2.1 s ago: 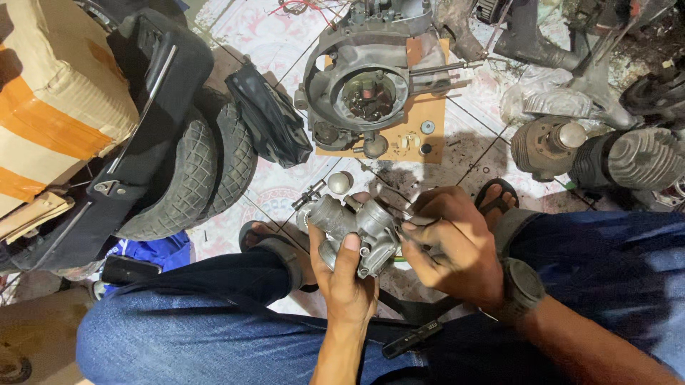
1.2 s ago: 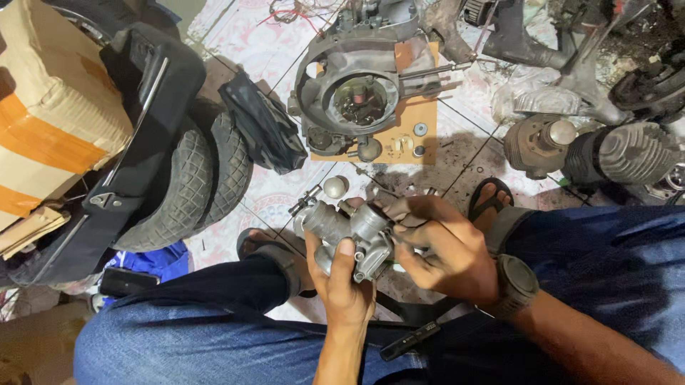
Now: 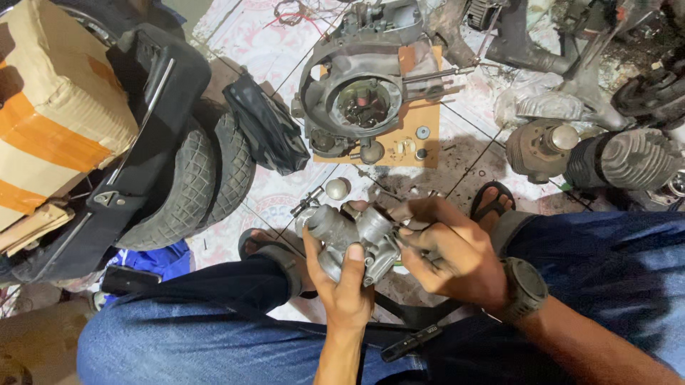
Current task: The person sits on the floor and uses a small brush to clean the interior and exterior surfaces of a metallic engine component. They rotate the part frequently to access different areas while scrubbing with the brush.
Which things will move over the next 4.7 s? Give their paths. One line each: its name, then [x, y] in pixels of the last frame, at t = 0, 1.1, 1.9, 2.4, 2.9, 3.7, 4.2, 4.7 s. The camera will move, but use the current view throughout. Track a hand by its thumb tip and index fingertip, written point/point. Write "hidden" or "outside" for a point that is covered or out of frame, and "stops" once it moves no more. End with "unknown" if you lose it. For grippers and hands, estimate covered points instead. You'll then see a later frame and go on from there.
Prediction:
silver metal carburetor body: [352, 240] [355, 239] [366, 233] [370, 234] [364, 234] [367, 235] [368, 239] [372, 239]
small brown scrubber (folded sandpaper): [398, 213] [407, 211] [412, 213] [415, 215] [420, 211] stops
left hand: [355, 257]/[314, 222] [358, 255]/[331, 216] [349, 233]/[342, 211] [362, 238]/[345, 206] [378, 245]/[329, 201] [380, 244]/[334, 199] [392, 250]/[337, 206] [397, 251]/[343, 209]
right hand: [405, 253]/[411, 247] [405, 245]/[412, 245] [409, 229]/[409, 226] [411, 229]/[417, 233] [410, 234]/[426, 240] [412, 240]/[414, 239] [414, 237]/[425, 240] [412, 236]/[423, 236]

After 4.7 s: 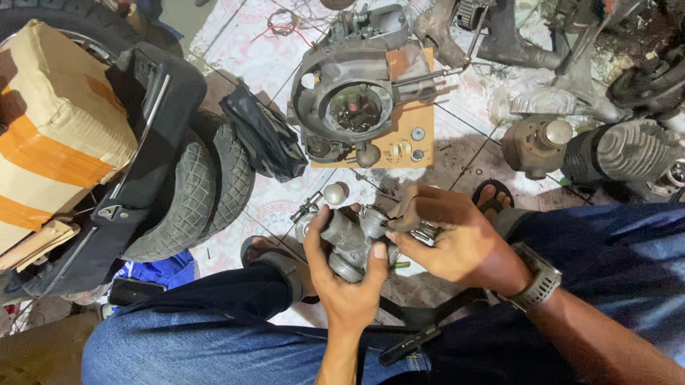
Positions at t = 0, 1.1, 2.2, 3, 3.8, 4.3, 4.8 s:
silver metal carburetor body: [354, 242] [361, 247] [367, 253] [373, 257] stops
small brown scrubber (folded sandpaper): [404, 214] [407, 218] [396, 215] [397, 217] [392, 216] stops
left hand: [378, 252]/[326, 214] [397, 261]/[331, 222] [400, 262]/[358, 239] [400, 259]/[364, 246] [396, 263]/[354, 246] [399, 262]/[358, 249] [393, 258]/[360, 248]
right hand: [393, 237]/[404, 236] [397, 243]/[410, 244] [399, 253]/[406, 239] [395, 251]/[396, 246] [395, 248]/[394, 246] [390, 248]/[390, 241] [387, 246]/[382, 239]

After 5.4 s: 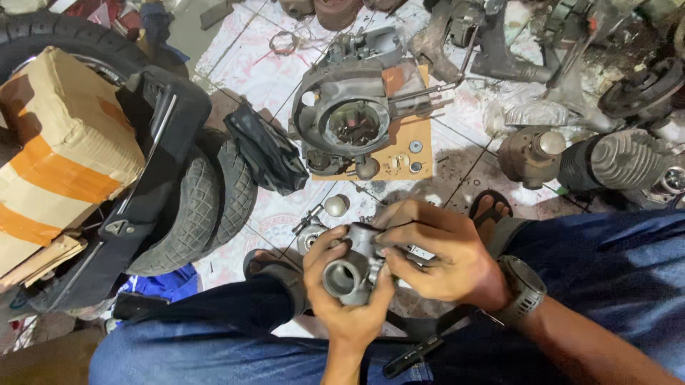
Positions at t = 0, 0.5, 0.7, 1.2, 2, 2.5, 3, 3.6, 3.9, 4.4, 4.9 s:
silver metal carburetor body: [354, 265] [353, 263] [352, 260] [360, 253] [366, 259] [367, 258] [361, 255] [361, 258] [364, 259] [353, 245] [339, 233]
small brown scrubber (folded sandpaper): [384, 225] [393, 211] [388, 222] [386, 220] [378, 223] [377, 222] [382, 220] [387, 222] [399, 213] [390, 219] [389, 214]
left hand: [384, 270]/[342, 254] [384, 275]/[338, 249] [385, 271]/[337, 247] [387, 268]/[341, 234] [376, 272]/[352, 234] [373, 269]/[352, 234] [389, 270]/[355, 233] [388, 274]/[357, 233] [370, 283]/[377, 246] [343, 263]/[320, 239] [310, 276]/[311, 221]
right hand: [384, 255]/[382, 246] [397, 241]/[406, 236] [384, 252]/[384, 248] [387, 243]/[386, 243] [383, 253]/[376, 247] [383, 251]/[374, 241] [389, 252]/[381, 239] [391, 258]/[386, 249] [414, 233]/[416, 229] [391, 248]/[390, 245] [397, 240]/[400, 214]

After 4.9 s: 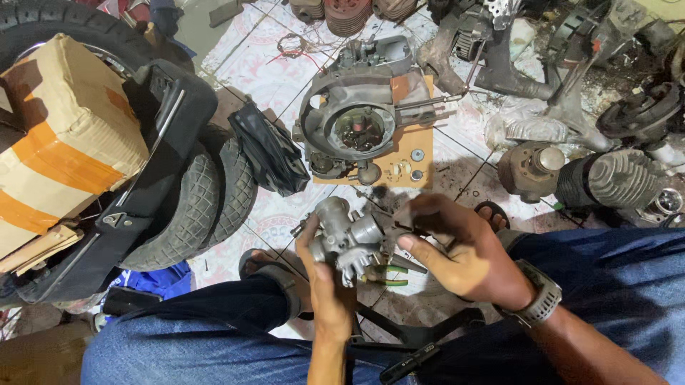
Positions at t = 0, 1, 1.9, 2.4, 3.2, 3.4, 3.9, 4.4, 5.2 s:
silver metal carburetor body: [348, 235] [334, 257] [322, 261] [325, 260] [325, 264] [327, 262] [336, 256] stops
small brown scrubber (folded sandpaper): [398, 219] [375, 243] [361, 259] [360, 261] [368, 257] [367, 258] [371, 247] [376, 252] [370, 255]
left hand: [320, 276]/[319, 222] [321, 288]/[325, 240] [312, 282]/[313, 245] [320, 276]/[318, 242] [318, 282]/[318, 244] [322, 279]/[319, 242] [321, 265]/[321, 223] [324, 264]/[330, 247] [325, 254]/[329, 249]
right hand: [406, 245]/[409, 219] [387, 262]/[374, 258] [387, 279]/[362, 276] [389, 290]/[362, 285] [390, 274]/[369, 277] [398, 271]/[371, 276] [382, 257]/[368, 255] [387, 269]/[369, 269] [390, 269]/[371, 264]

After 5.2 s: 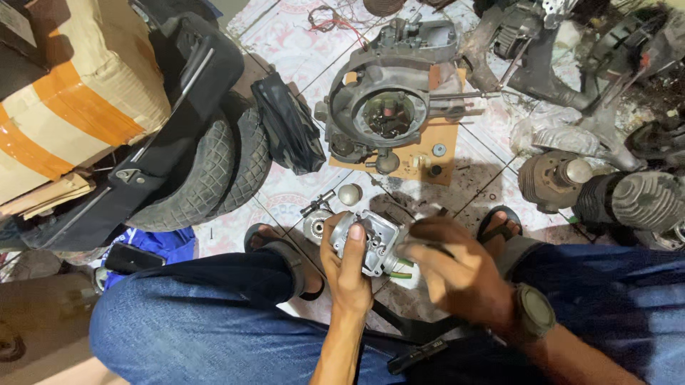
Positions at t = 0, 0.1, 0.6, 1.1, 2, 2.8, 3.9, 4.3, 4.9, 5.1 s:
silver metal carburetor body: [369, 243] [368, 243] [365, 243] [377, 230] [373, 230] [368, 230] [363, 228] [368, 231] [374, 236] [375, 234]
small brown scrubber (folded sandpaper): [404, 243] [394, 256] [402, 240] [417, 232] [413, 238] [413, 234] [418, 223] stops
left hand: [357, 236]/[359, 231] [357, 236]/[357, 232] [352, 237]/[352, 230] [365, 235]/[362, 210] [375, 231]/[356, 221] [366, 228]/[347, 221] [344, 222]/[342, 213] [360, 226]/[350, 217] [372, 229]/[369, 218] [371, 227]/[367, 215]
right hand: [423, 259]/[404, 252] [419, 278]/[396, 277] [415, 257]/[404, 252] [427, 241]/[413, 240] [424, 271]/[402, 246] [401, 254]/[407, 257] [421, 236]/[425, 239] [417, 241]/[426, 243] [413, 241]/[431, 244] [411, 239]/[435, 248]

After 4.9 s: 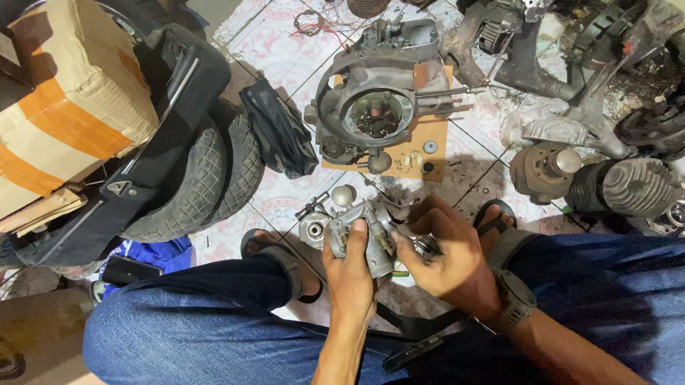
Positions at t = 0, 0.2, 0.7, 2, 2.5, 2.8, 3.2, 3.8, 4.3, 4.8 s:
silver metal carburetor body: [362, 235] [362, 234] [361, 232] [365, 235] [369, 238] [364, 234] [367, 236] [375, 241] [381, 232] [384, 237]
small brown scrubber (folded sandpaper): [400, 217] [400, 216] [412, 216] [419, 217] [427, 210] [419, 213] [416, 209] [425, 213] [423, 205] [427, 204]
left hand: [359, 229]/[357, 218] [357, 227]/[355, 215] [357, 227]/[361, 217] [372, 238]/[341, 225] [370, 238]/[346, 220] [366, 238]/[346, 223] [381, 251]/[349, 241] [395, 260]/[351, 212] [403, 261]/[360, 212] [411, 266]/[383, 227]
right hand: [397, 239]/[415, 241] [396, 237]/[420, 245] [401, 242]/[404, 237] [407, 245]/[408, 236] [425, 230]/[432, 226] [417, 242]/[425, 233] [413, 234]/[418, 229] [417, 237]/[421, 233] [421, 234]/[424, 228] [431, 231]/[434, 222]

